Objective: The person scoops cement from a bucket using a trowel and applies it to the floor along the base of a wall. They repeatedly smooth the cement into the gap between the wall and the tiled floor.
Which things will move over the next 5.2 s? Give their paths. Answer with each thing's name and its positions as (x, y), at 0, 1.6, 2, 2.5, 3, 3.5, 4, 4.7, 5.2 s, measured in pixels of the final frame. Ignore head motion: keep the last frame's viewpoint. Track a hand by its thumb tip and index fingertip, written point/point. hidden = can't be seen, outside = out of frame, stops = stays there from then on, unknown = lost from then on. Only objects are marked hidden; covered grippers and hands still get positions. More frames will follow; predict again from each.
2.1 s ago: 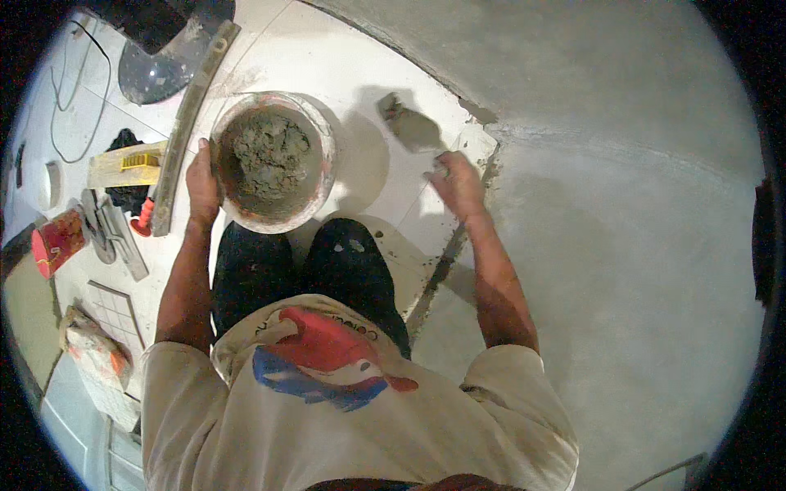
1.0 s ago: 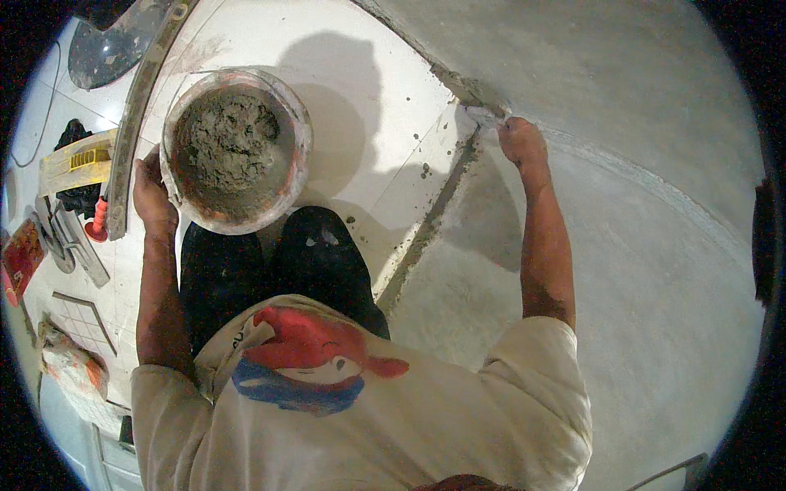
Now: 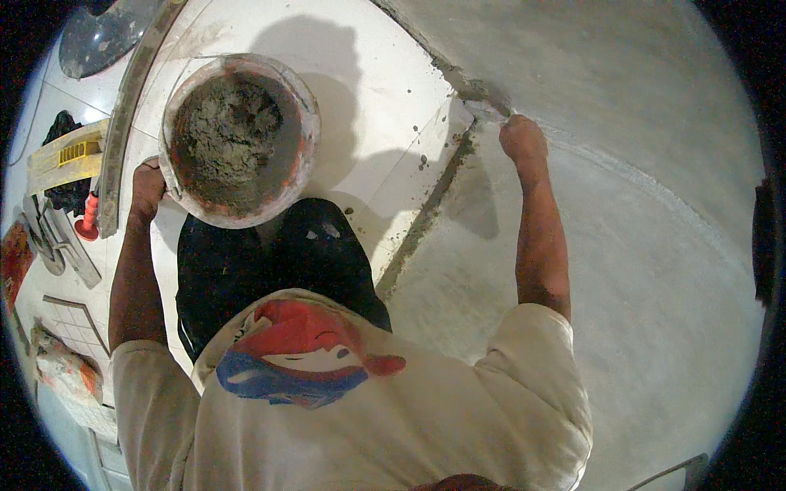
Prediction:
metal trowel with wooden handle: (493, 112) (480, 116) (473, 102) (474, 92) (421, 126) (379, 35) (403, 53) (376, 28) (407, 45)
left hand: (172, 163)/(176, 163) (174, 163)/(177, 168) (174, 158)/(177, 161) (171, 162)/(174, 161) (157, 170)/(160, 167) unknown
right hand: (499, 123)/(508, 125) (482, 119)/(491, 123) (472, 105)/(483, 109) (473, 102)/(483, 105) (414, 134)/(408, 132) (386, 21)/(381, 23) (393, 31)/(390, 31) (373, 11)/(366, 16) (398, 26)/(390, 30)

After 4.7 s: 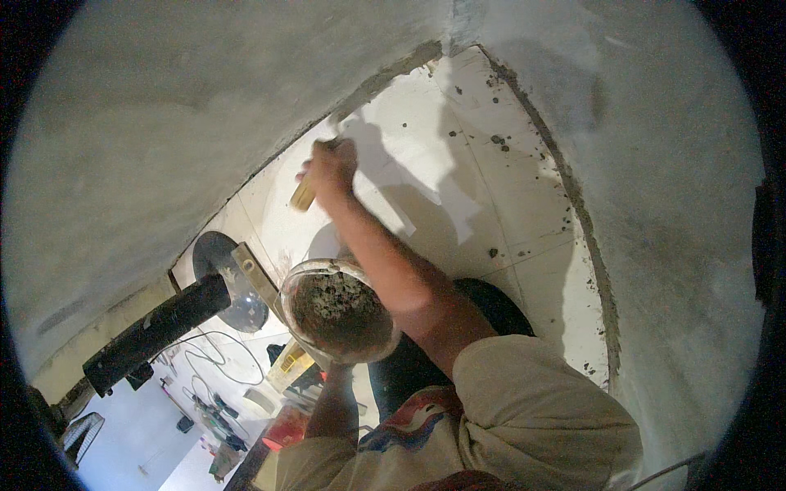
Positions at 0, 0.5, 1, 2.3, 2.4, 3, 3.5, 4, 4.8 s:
metal trowel with wooden handle: (334, 135) (350, 120) (350, 116) (339, 114) (340, 132) (301, 164) (427, 260) (424, 314) (386, 284)
right hand: (313, 139)/(319, 143) (323, 131)/(328, 136) (332, 107)/(344, 108) (317, 119)/(320, 122) (318, 139)/(322, 143) (295, 173)/(298, 178) (438, 291)/(442, 283) (462, 339)/(463, 315) (420, 295)/(418, 281)

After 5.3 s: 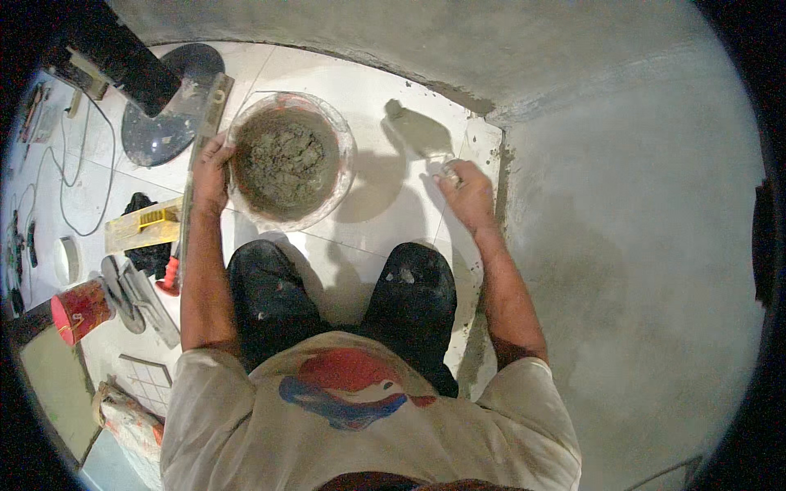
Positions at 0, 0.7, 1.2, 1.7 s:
metal trowel with wooden handle: (430, 145) (479, 109) (500, 118) (501, 120)
left hand: (231, 146)/(236, 131) (419, 237)/(426, 228) (420, 247)/(423, 240) (414, 252)/(418, 247)
right hand: (440, 178)/(447, 167) (491, 122)/(499, 121) (512, 123)/(520, 123) (510, 124)/(521, 123)

